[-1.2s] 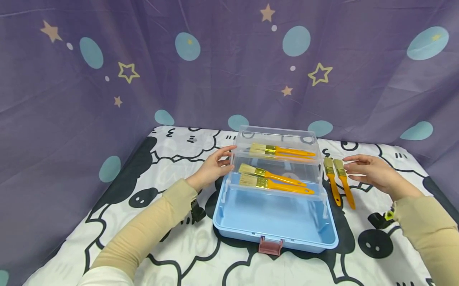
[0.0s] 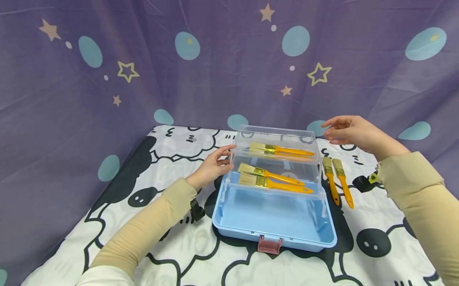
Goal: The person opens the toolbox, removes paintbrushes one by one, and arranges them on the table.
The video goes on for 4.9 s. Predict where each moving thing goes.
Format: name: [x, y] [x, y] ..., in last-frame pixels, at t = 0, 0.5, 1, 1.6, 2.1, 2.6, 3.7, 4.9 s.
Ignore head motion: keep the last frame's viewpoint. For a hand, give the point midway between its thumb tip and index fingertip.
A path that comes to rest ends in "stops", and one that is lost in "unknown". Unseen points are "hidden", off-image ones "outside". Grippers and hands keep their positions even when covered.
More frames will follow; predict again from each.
right hand: [317, 129] [303, 129] [287, 140] [280, 147] [277, 148] stops

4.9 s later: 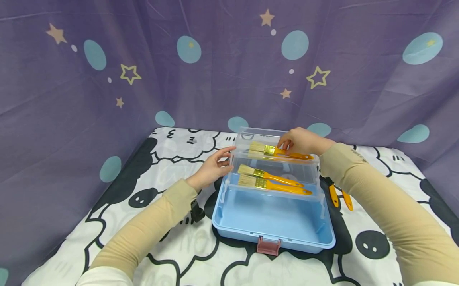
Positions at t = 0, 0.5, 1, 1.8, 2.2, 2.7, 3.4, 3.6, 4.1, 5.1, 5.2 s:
orange-handled paintbrush: [280, 152] [281, 151] [280, 151] [281, 148] [280, 146] [281, 144] [282, 142] [284, 142] [292, 141] [305, 147] [308, 148]
right hand: [276, 152] [276, 152] [276, 152] [276, 149] [277, 147] [278, 145] [279, 144] [282, 143] [289, 142] [303, 150] [305, 153]

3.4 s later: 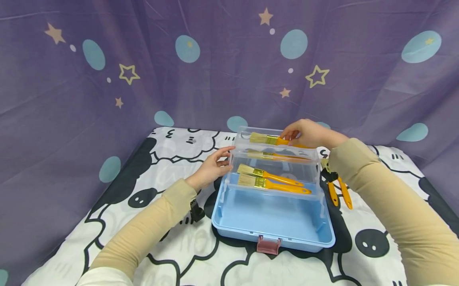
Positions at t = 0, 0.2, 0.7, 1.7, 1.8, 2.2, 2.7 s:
orange-handled paintbrush: [281, 141] [283, 142] [291, 141] [304, 146] [307, 147] [311, 155] [322, 161]
right hand: [279, 143] [281, 142] [289, 141] [302, 149] [304, 152] [307, 158] [319, 165]

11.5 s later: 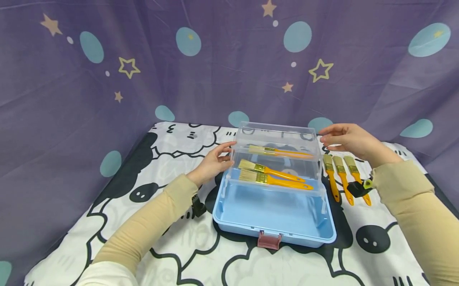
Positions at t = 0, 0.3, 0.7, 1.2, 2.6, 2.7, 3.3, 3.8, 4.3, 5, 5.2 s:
right hand: [313, 136] [303, 131] [294, 129] [283, 137] [279, 150] stops

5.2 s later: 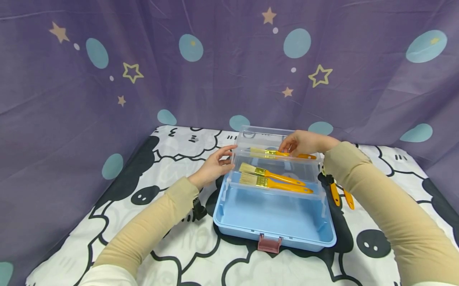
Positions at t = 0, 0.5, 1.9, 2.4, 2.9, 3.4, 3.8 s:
orange-handled paintbrush: [283, 154] [283, 153] [282, 146] [284, 151] [289, 155] [299, 160] [307, 162]
right hand: [280, 155] [280, 154] [279, 147] [282, 153] [287, 157] [297, 162] [305, 166]

